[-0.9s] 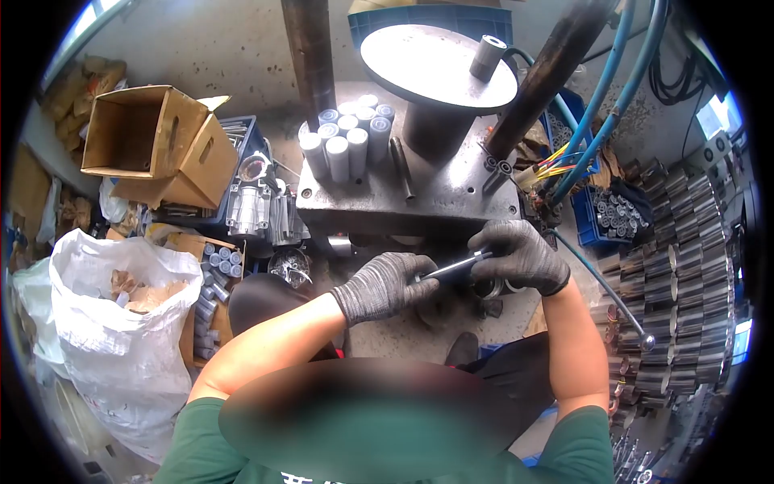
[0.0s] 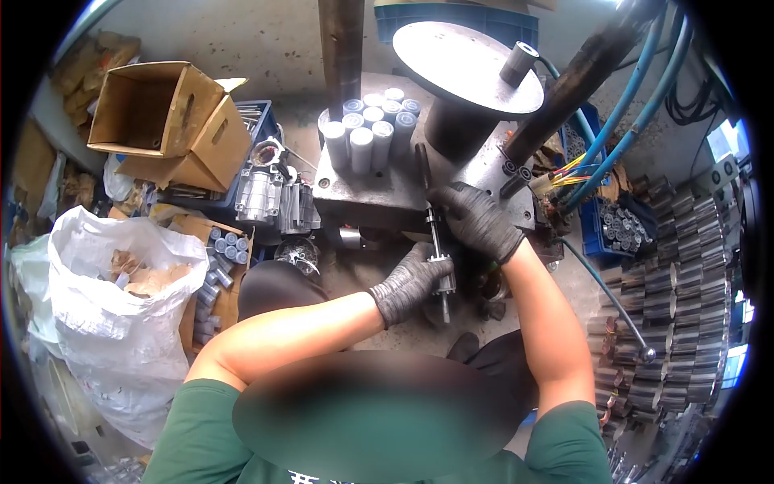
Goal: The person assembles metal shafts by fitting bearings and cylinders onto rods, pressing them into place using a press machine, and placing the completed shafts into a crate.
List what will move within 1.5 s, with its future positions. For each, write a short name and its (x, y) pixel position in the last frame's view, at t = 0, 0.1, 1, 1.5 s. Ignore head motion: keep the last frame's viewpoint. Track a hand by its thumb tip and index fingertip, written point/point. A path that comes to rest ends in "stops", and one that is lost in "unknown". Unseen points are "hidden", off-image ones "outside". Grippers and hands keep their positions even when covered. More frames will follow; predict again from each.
thin steel shaft: (437, 248) (439, 249) (427, 207) (396, 193)
silver metal cylinder: (443, 276) (444, 276) (454, 228) (436, 212)
long dark metal sleeve tube: (424, 173) (424, 178) (351, 122) (309, 137)
left hand: (455, 261)/(445, 252) (456, 261)/(447, 253) (465, 238)/(442, 194) (444, 213)/(411, 174)
right hand: (447, 211)/(432, 194) (449, 216)/(435, 201) (516, 219)/(516, 213) (472, 248)/(468, 227)

